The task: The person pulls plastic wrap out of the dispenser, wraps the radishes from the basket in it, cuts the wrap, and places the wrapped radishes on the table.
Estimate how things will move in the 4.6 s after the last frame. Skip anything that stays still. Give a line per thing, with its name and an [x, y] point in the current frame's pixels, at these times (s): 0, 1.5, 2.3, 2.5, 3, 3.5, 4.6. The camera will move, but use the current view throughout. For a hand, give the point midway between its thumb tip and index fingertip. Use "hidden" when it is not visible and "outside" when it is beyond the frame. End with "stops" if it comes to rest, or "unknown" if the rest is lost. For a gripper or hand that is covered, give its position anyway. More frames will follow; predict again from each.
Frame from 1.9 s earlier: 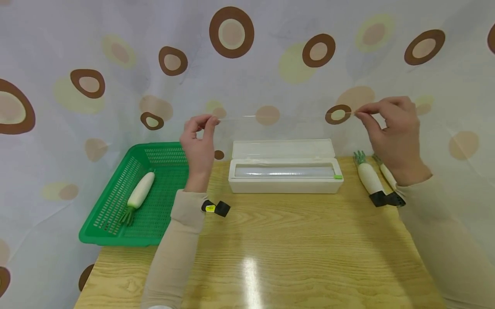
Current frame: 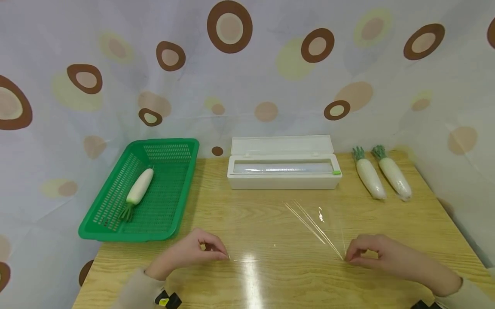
left hand: [233, 252] [240, 266] [241, 269] [241, 269] [241, 268] [205, 184] [159, 187]
right hand: [352, 257] [338, 272] [332, 252] [332, 253] [336, 256] stops

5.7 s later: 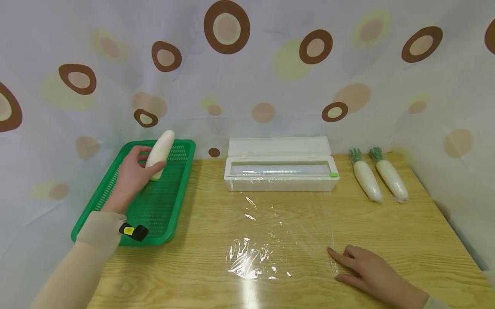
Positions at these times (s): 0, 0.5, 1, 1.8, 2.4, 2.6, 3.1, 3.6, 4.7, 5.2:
white radish with green leaves: [159, 156] [244, 194] [289, 247] [284, 242] [282, 235] stops
clear plastic wrap sheet: [282, 226] [282, 226] [282, 226] [282, 226] [282, 223] [282, 223] [282, 224] [283, 220] [281, 215] [281, 215]
left hand: [169, 155] [250, 193] [294, 243] [287, 238] [255, 265] [249, 270] [237, 270] [239, 246] [237, 222] [238, 227]
right hand: [333, 259] [333, 260] [332, 259] [333, 259] [336, 253] [337, 251] [337, 268] [340, 251] [335, 228] [333, 229]

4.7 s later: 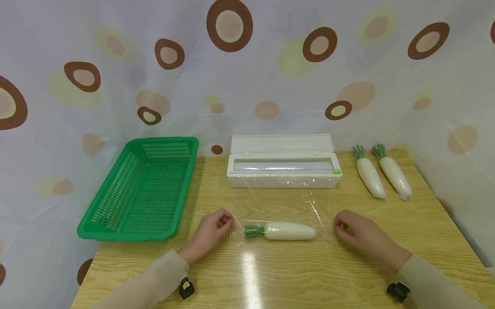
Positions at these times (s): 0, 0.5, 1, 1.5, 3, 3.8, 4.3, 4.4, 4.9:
white radish with green leaves: [285, 231] [285, 231] [285, 231] [285, 231] [281, 211] [281, 202] [283, 202] [278, 201] [278, 201]
clear plastic wrap sheet: [284, 211] [284, 211] [284, 211] [284, 209] [284, 199] [284, 196] [287, 197] [278, 198] [278, 198]
left hand: [240, 219] [241, 224] [244, 218] [282, 228] [274, 207] [269, 200] [277, 198] [282, 197] [321, 181]
right hand: [338, 225] [335, 226] [330, 218] [303, 229] [304, 207] [307, 200] [331, 179] [335, 174] [333, 170]

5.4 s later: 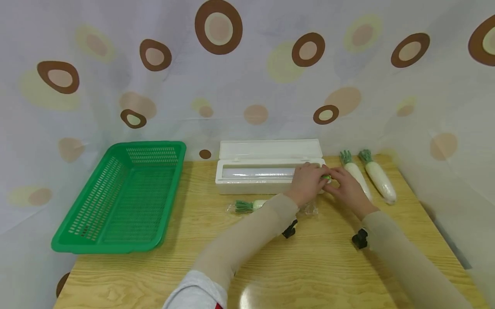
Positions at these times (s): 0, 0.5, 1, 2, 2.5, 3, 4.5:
white radish with green leaves: [261, 206] [261, 206] [261, 206] [261, 206] [270, 209] [273, 206] [273, 241]
clear plastic wrap sheet: [261, 206] [261, 206] [261, 206] [261, 206] [275, 205] [276, 203] [277, 228]
small green slide cutter: [326, 178] [294, 177] [263, 177] [221, 178] stops
left hand: [331, 176] [323, 177] [268, 177] [227, 175] [261, 196] [269, 202] [268, 234]
right hand: [324, 176] [323, 175] [323, 174] [327, 170] [301, 200] [291, 206] [297, 235]

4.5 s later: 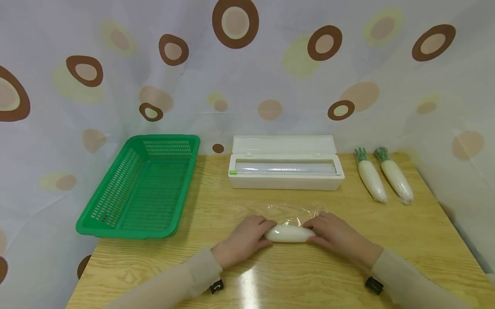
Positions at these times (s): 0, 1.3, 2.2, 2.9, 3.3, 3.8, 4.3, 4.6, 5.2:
white radish with green leaves: [285, 233] [283, 224] [285, 212] [285, 223] [284, 223] [284, 218] [284, 215] [285, 227] [285, 219]
clear plastic wrap sheet: [288, 224] [288, 217] [291, 213] [292, 223] [289, 226] [288, 220] [288, 217] [289, 230] [288, 223]
left hand: [279, 229] [277, 220] [280, 208] [279, 219] [278, 219] [277, 211] [279, 211] [280, 221] [280, 212]
right hand: [309, 230] [305, 221] [304, 207] [307, 219] [307, 219] [309, 214] [308, 214] [305, 222] [306, 215]

